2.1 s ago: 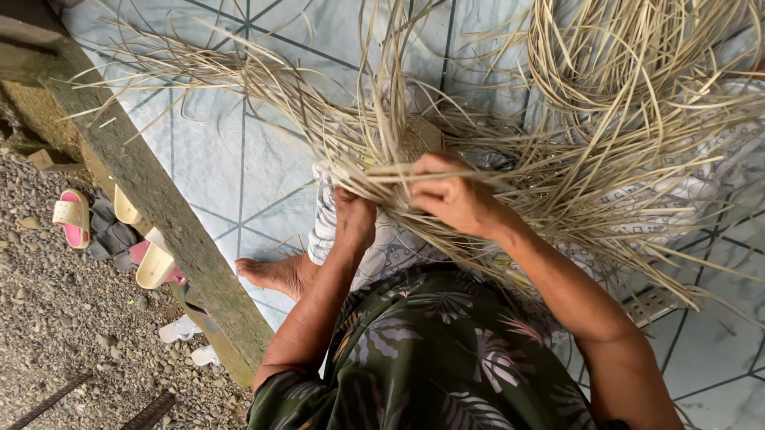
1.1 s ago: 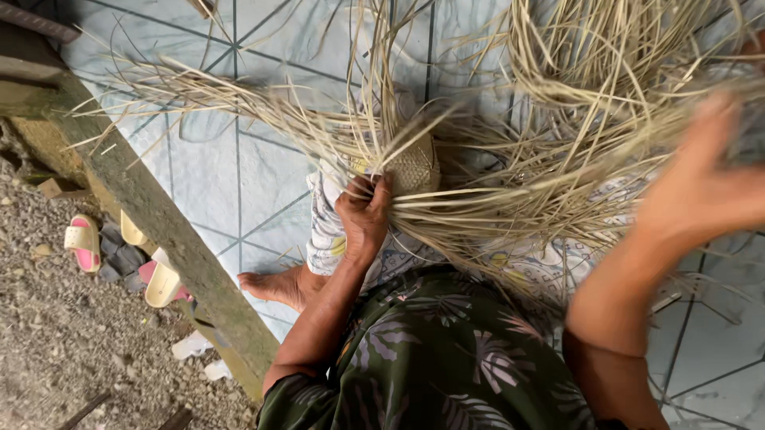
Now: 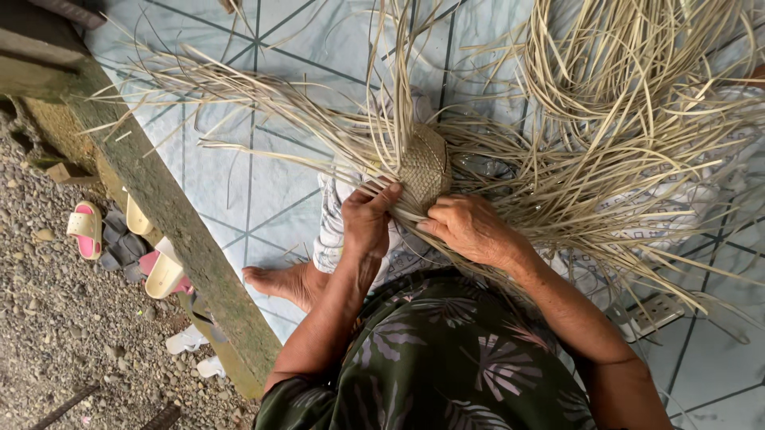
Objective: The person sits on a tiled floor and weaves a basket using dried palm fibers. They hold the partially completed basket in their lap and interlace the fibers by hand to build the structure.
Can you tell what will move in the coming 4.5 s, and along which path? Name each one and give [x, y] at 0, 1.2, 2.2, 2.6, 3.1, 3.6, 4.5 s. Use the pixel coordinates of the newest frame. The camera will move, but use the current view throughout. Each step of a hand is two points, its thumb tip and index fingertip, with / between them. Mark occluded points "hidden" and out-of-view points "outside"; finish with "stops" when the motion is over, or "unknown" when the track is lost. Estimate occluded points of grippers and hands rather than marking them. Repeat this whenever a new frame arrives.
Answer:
left hand: [403, 178]/[396, 181] [401, 244]/[399, 244] [396, 215]/[394, 218] [396, 213]/[384, 222] [395, 210]/[388, 222] [394, 207]/[392, 215] [402, 203]/[402, 212]
right hand: [420, 214]/[430, 219] [409, 165]/[444, 183] [412, 229]/[422, 229] [639, 83]/[619, 86] [378, 206]/[382, 204] [384, 194]/[390, 200] [414, 214]/[400, 211]

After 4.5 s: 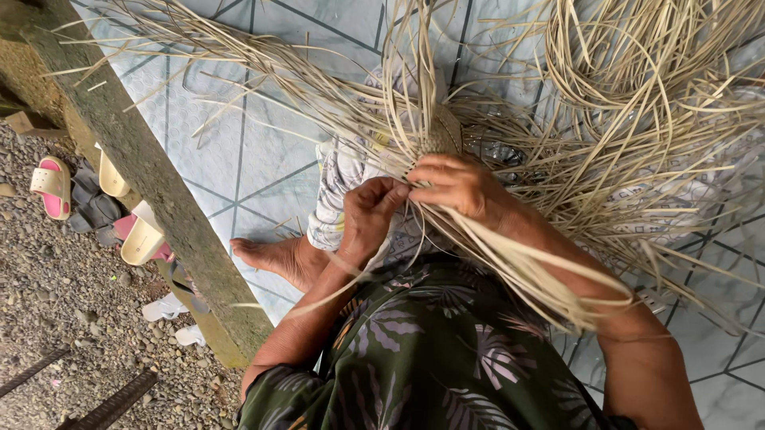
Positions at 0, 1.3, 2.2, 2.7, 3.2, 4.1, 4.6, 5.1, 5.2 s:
left hand: [408, 187]/[406, 196] [409, 188]/[405, 189] [398, 178]/[401, 183] [403, 183]/[399, 185] [400, 177]/[402, 166] [405, 174]/[398, 179] [318, 136]/[322, 142] [408, 157]/[417, 174] [414, 156]/[412, 162]
right hand: [419, 199]/[405, 196] [405, 183]/[399, 180] [411, 184]/[408, 184] [403, 173]/[402, 172] [391, 246]/[404, 169] unknown

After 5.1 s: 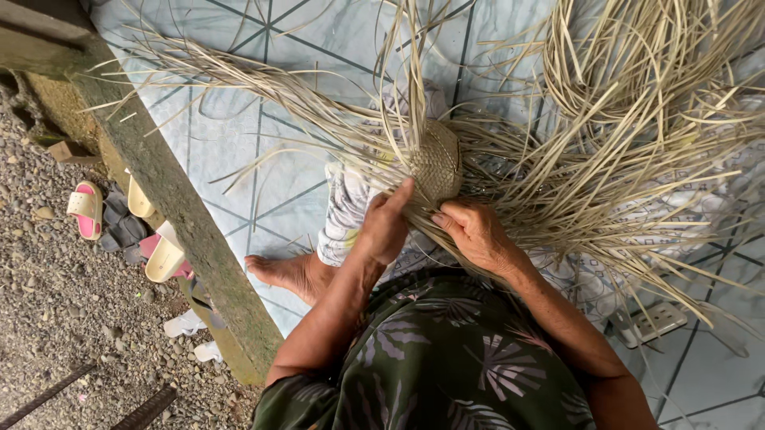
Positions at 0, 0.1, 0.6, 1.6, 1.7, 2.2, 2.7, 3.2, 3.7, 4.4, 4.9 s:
left hand: [411, 172]/[421, 188] [416, 171]/[416, 177] [408, 180]/[391, 173] [395, 193]/[391, 200] [394, 194]/[390, 201] [396, 207]/[392, 214] [398, 204]/[386, 213] [397, 201]/[392, 210] [397, 198]/[395, 198] [404, 199]/[401, 203] [401, 197]/[403, 201]
right hand: [435, 214]/[451, 228] [435, 215]/[451, 228] [404, 176]/[394, 169] [408, 198]/[456, 214] [409, 200]/[455, 215] [420, 216]/[426, 212] unknown

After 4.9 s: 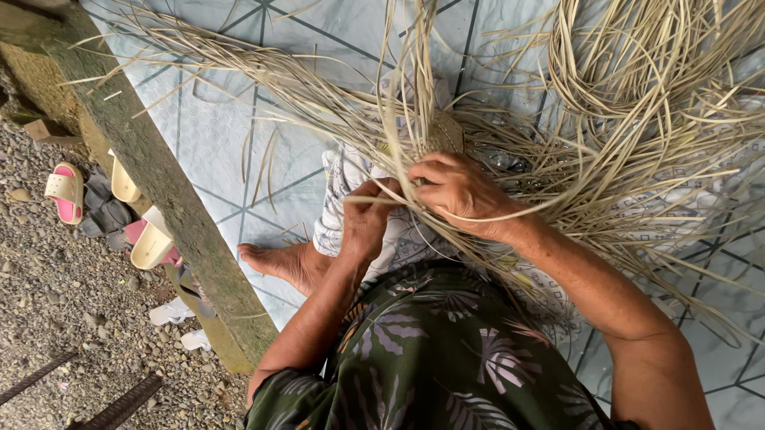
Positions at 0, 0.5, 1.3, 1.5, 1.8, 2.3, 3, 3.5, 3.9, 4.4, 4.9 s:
right hand: [416, 196]/[415, 200] [390, 174]/[401, 179] [401, 176]/[410, 178] [409, 179]/[418, 179] [419, 192]/[422, 197] [411, 188]/[420, 185] [407, 176]/[407, 175] [422, 187]/[418, 187] [408, 173]/[408, 173] [403, 214]/[409, 168] [406, 201]/[410, 186]

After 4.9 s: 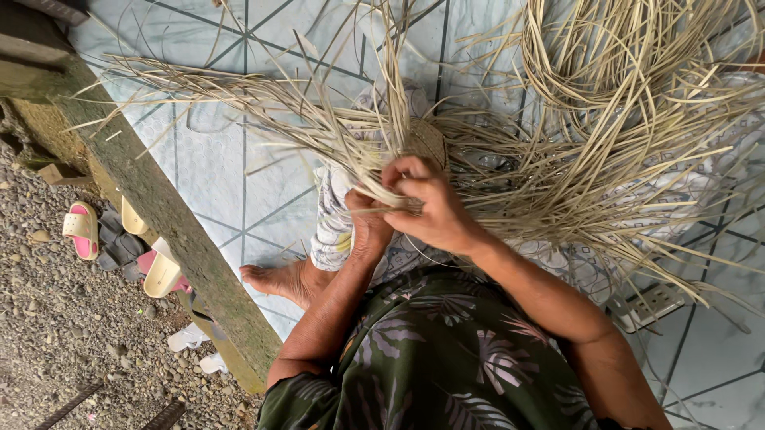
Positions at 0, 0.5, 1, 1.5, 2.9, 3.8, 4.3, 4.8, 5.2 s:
left hand: [392, 181]/[392, 190] [393, 173]/[377, 202] [286, 161]/[290, 167] [265, 171]/[271, 180] [395, 179]/[381, 178] [398, 173]/[391, 178] [393, 179]/[383, 180] [390, 175]/[380, 180] [388, 212]/[399, 234]
right hand: [388, 212]/[390, 196] [735, 118]/[730, 137] [429, 209]/[431, 206] [427, 194]/[429, 192] [394, 175]/[383, 169] [401, 175]/[385, 175] [395, 169]/[384, 168] [380, 185]/[382, 178] [357, 288]/[347, 285]

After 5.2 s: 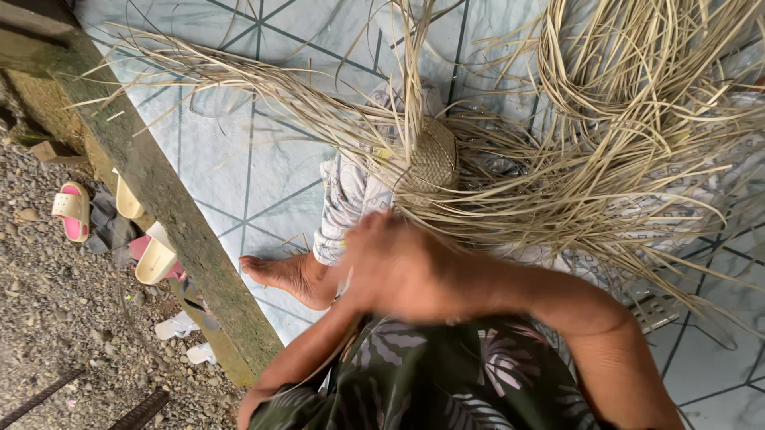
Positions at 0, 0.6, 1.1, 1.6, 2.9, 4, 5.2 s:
left hand: [399, 209]/[409, 232] [391, 192]/[388, 196] [399, 206]/[399, 213] [402, 201]/[398, 207] [405, 196]/[406, 199] [399, 194]/[401, 203] [415, 199]/[401, 201]
right hand: [371, 283]/[361, 280] [418, 198]/[432, 209] [421, 228]/[426, 219] [442, 174]/[441, 155] [413, 195]/[407, 190] [419, 201]/[411, 192] [402, 198]/[394, 189]

